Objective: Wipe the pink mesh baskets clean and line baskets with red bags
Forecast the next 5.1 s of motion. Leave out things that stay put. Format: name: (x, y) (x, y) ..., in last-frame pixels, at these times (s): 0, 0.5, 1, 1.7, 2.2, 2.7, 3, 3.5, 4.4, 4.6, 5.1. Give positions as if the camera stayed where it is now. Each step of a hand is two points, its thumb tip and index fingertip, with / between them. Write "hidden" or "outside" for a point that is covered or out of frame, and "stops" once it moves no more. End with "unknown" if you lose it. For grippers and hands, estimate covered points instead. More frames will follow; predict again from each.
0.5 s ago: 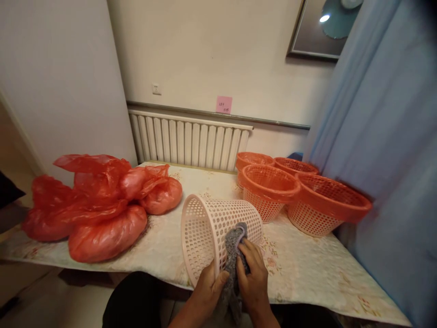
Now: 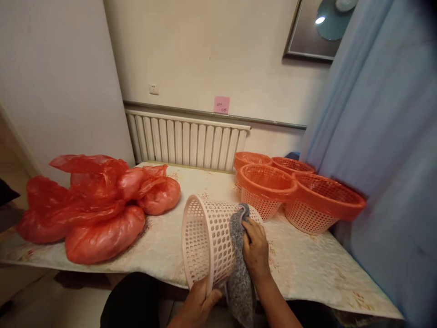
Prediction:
gray cleaning cloth: (240, 264) (250, 263) (247, 269) (228, 260) (251, 264) (233, 261) (225, 262) (253, 262) (229, 265) (244, 266) (250, 266)
left hand: (224, 289)/(230, 271) (224, 268)/(228, 249) (222, 254)/(227, 241) (222, 267)/(228, 250) (223, 273)/(230, 254) (221, 250)/(227, 238) (221, 270)/(226, 249) (226, 289)/(231, 259) (224, 274)/(230, 255) (223, 280)/(231, 263) (226, 281)/(234, 250)
right hand: (248, 233)/(241, 221) (261, 238)/(258, 226) (262, 251)/(263, 244) (239, 238)/(232, 226) (268, 241)/(267, 233) (243, 256)/(240, 243) (235, 243)/(226, 230) (267, 236)/(265, 227) (241, 243)/(233, 230) (256, 233)/(252, 222) (264, 245)/(264, 235)

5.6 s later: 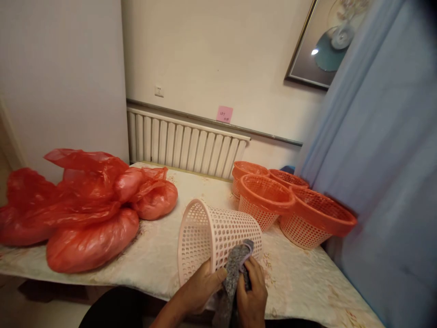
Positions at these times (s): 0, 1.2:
pink mesh basket: (218, 243) (200, 223)
gray cleaning cloth: (233, 277) (225, 254)
left hand: (230, 269)/(237, 254) (204, 242)/(219, 235)
right hand: (244, 272)/(243, 259) (236, 245)/(236, 236)

